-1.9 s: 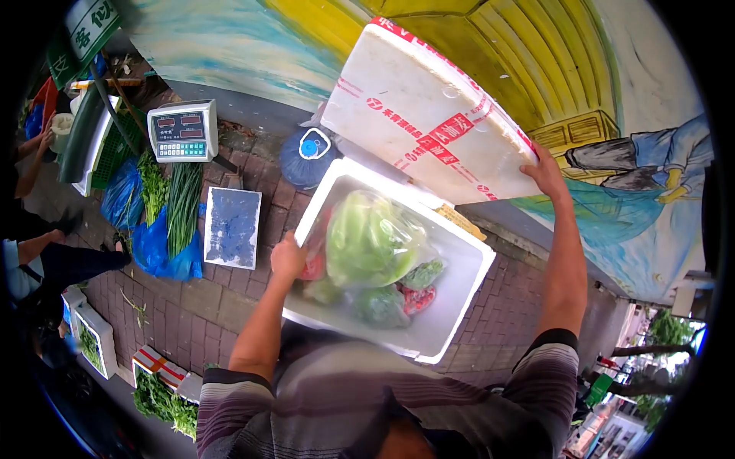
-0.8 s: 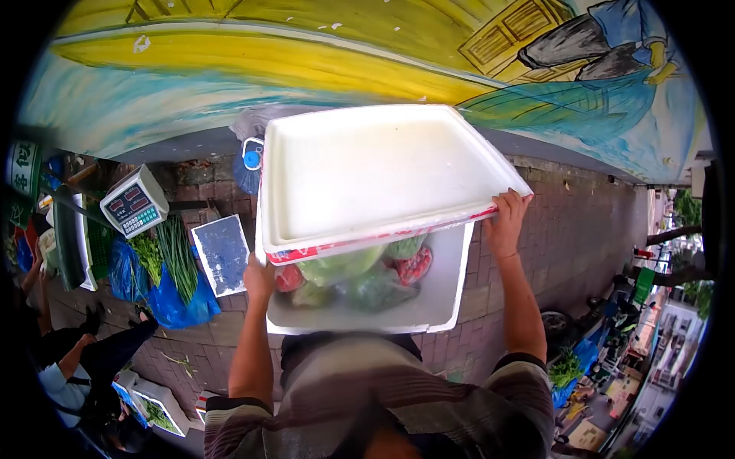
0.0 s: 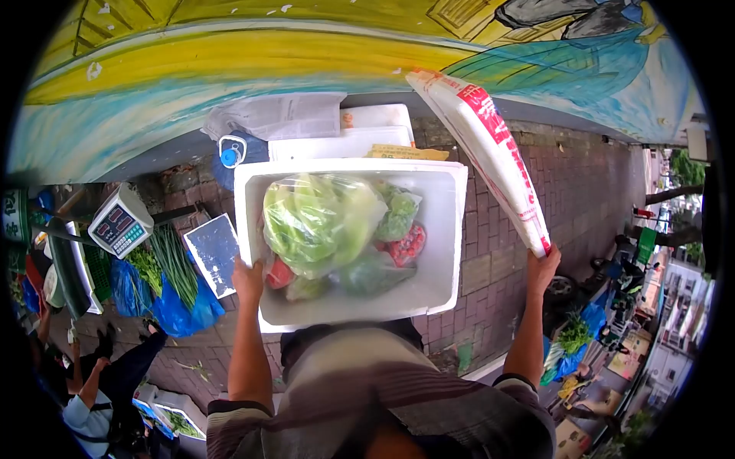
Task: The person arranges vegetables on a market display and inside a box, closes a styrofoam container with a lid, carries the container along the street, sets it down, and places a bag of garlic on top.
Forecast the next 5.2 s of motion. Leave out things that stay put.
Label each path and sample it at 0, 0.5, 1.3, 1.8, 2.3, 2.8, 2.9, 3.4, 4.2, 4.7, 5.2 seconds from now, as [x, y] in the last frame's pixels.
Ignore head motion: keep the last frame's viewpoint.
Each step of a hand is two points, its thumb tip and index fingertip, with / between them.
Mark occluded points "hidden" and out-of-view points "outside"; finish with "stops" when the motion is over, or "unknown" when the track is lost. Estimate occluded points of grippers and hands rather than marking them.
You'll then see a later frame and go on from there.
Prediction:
white foam lid with red tape: [488, 149] [455, 140] [335, 91] [333, 97] [389, 75] [352, 9] outside [124, 66] [154, 402] [202, 412] [188, 435]
white foam box of bagged vegetables: [350, 243] [350, 238] [326, 230] [312, 229] [307, 223] [313, 214] [313, 218] [342, 240] [342, 240] [342, 240] hidden
left hand: [258, 261]/[244, 254] [258, 262]/[244, 258] [261, 265]/[245, 257] [260, 265]/[245, 256] [270, 221]/[255, 219] [270, 202]/[260, 201] [270, 216]/[257, 208] [284, 317]/[273, 314] [272, 424]/[273, 421] [288, 427]/[295, 423] [282, 401]/[283, 396]
right hand: [533, 249]/[551, 242] [538, 213]/[552, 197] [450, 102]/[448, 74] [436, 99]/[438, 73] [510, 148]/[526, 122] [523, 125]/[549, 98] [523, 104]/[543, 75] [449, 96]/[469, 15] [168, 388]/[149, 378] [180, 401]/[174, 395] [170, 428]/[163, 423]

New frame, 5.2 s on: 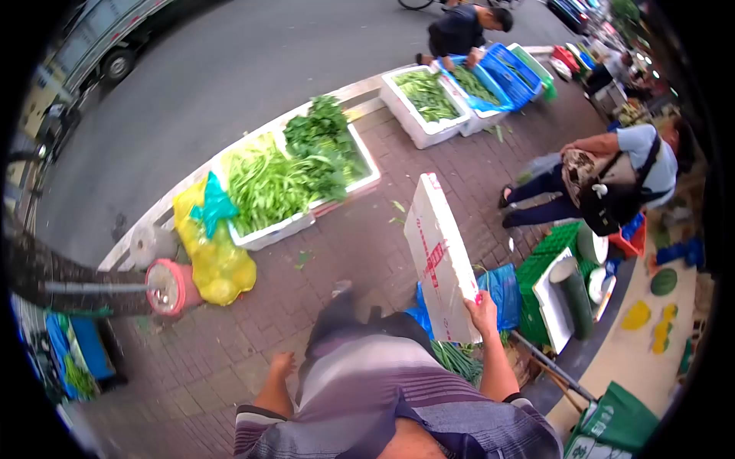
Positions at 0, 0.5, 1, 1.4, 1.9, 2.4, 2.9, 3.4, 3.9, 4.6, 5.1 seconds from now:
white foam lid with red tape: [442, 258] [512, 220] [556, 170] [585, 151] [602, 125] [607, 111] [605, 104] [611, 98] [614, 97] [628, 110] [636, 114]
left hand: [292, 351]/[292, 356] [390, 174]/[386, 175] [433, 160]/[430, 166] [518, 98]/[515, 99] [541, 111]/[539, 112] [572, 89]/[570, 91] [568, 92]/[566, 93] [587, 83]/[584, 84] [598, 83]/[594, 82] [621, 95]/[620, 96] [632, 101]/[630, 101]
right hand: [468, 302]/[480, 295] [518, 251]/[524, 254] [562, 195]/[565, 202] [589, 167]/[592, 175] [607, 140]/[608, 144] [612, 123]/[613, 126] [609, 114]/[610, 117] [613, 106]/[613, 109] [621, 110]/[620, 111] [632, 126]/[630, 127] [638, 128]/[636, 130]

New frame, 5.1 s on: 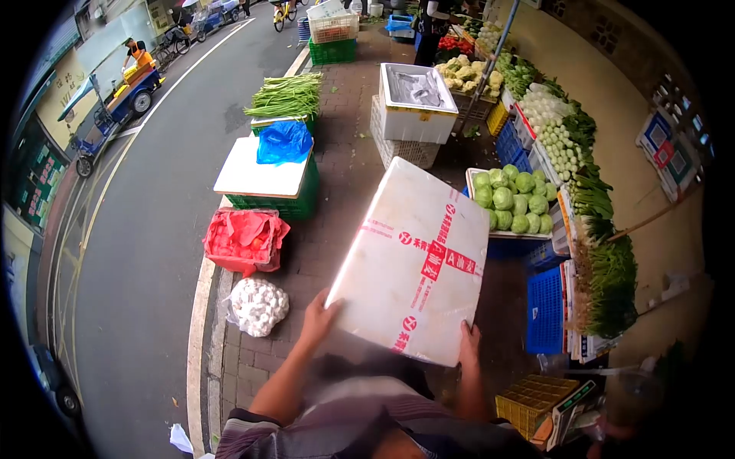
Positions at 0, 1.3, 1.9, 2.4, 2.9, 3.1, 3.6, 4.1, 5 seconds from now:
white foam lid with red tape: [416, 258] [412, 83] stops
left hand: [340, 301]/[335, 290] [388, 96]/[381, 102] [384, 81]/[375, 87] [386, 74]/[382, 80] [387, 73]/[382, 83] [388, 72]/[382, 81] [387, 73]/[382, 81] [388, 73]/[383, 83] [386, 63]/[380, 66]
right hand: [463, 322]/[461, 323] [447, 98]/[450, 102] [445, 89]/[447, 97] stops

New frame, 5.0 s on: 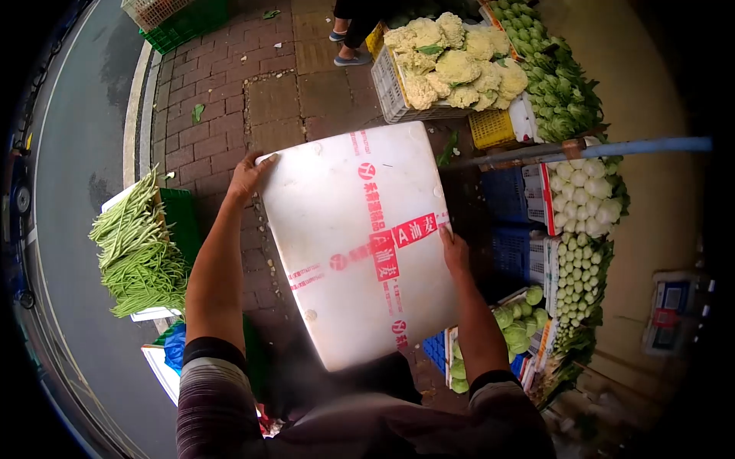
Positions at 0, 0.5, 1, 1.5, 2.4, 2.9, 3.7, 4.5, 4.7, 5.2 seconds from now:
white foam lid with red tape: [362, 243] [365, 246] [359, 249] [346, 240] [357, 233] [368, 231] [336, 233] [373, 237] [367, 237] [378, 231]
white foam box with yellow tape: hidden hidden [351, 257] [342, 253] hidden hidden [337, 243] [379, 227] stops
left hand: [273, 160]/[259, 155] [274, 160]/[272, 163] [258, 185]/[255, 182] [244, 191]/[243, 189] [243, 189]/[243, 186] [233, 189]/[241, 188] [275, 288]/[292, 281] [323, 316]/[305, 308] [311, 311]/[308, 308] [324, 309]/[331, 306]
right hand: [443, 229]/[445, 239] [445, 227]/[445, 235] [448, 227]/[444, 232] [438, 206]/[436, 213] [453, 282]/[453, 273] [474, 275]/[466, 268] [444, 284]/[437, 281] [463, 250]/[454, 242] [462, 252]/[449, 243] [470, 237]/[457, 233]

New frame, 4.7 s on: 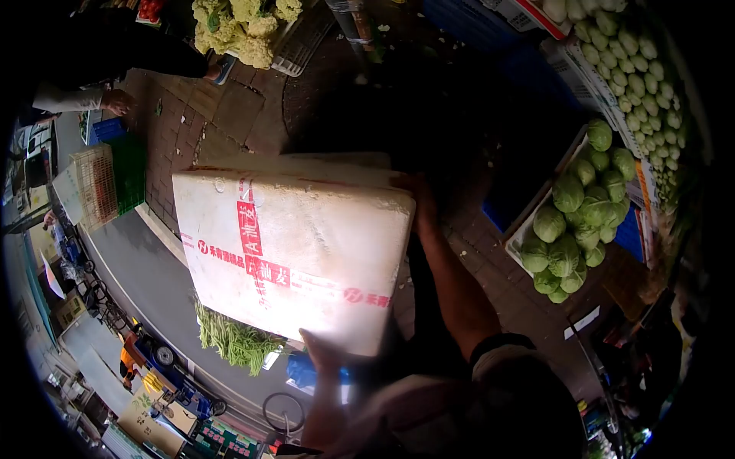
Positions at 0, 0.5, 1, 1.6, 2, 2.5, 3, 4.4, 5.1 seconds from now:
white foam lid with red tape: [289, 258] [288, 251] [262, 257] [257, 262] [265, 255] [206, 271] [177, 265] [149, 246] [129, 240]
left hand: [304, 334]/[315, 323] [308, 331]/[324, 316] [287, 332]/[306, 319] [299, 327]/[296, 318] [287, 321]/[285, 314] [211, 315]/[218, 314] [200, 318]/[210, 318] [161, 286]/[174, 291] [149, 285]/[156, 287]
right hand: [416, 181]/[396, 179] [407, 159]/[386, 168] [371, 152]/[371, 143] [344, 180]/[359, 166] [344, 180]/[359, 167] [261, 235]/[286, 221] [218, 233]/[235, 218] [143, 203]/[157, 186] [140, 211]/[151, 198]

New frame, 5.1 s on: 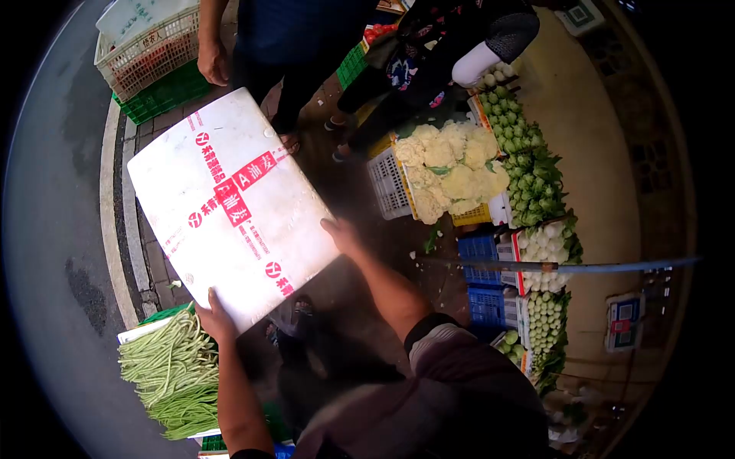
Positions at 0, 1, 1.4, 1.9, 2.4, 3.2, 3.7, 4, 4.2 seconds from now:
white foam lid with red tape: [230, 207] [243, 201] [246, 198] [238, 203] [223, 198] [246, 75] [259, 5] outside outside
white foam box with yellow tape: hidden [224, 232] [226, 220] [233, 211] hidden hidden hidden hidden hidden
left hand: [212, 291]/[201, 295] [170, 345]/[166, 349] [195, 375]/[188, 374] [182, 323]/[172, 320] [189, 263]/[179, 259] [194, 102]/[186, 107] [219, 16]/[210, 24] outside/[219, 1] outside
right hand: [323, 223]/[329, 221] [329, 214]/[334, 215] [330, 214]/[336, 217] [326, 217]/[336, 220] [325, 226]/[333, 226] [312, 113]/[322, 127] [313, 22]/[319, 35] outside/[317, 3] outside

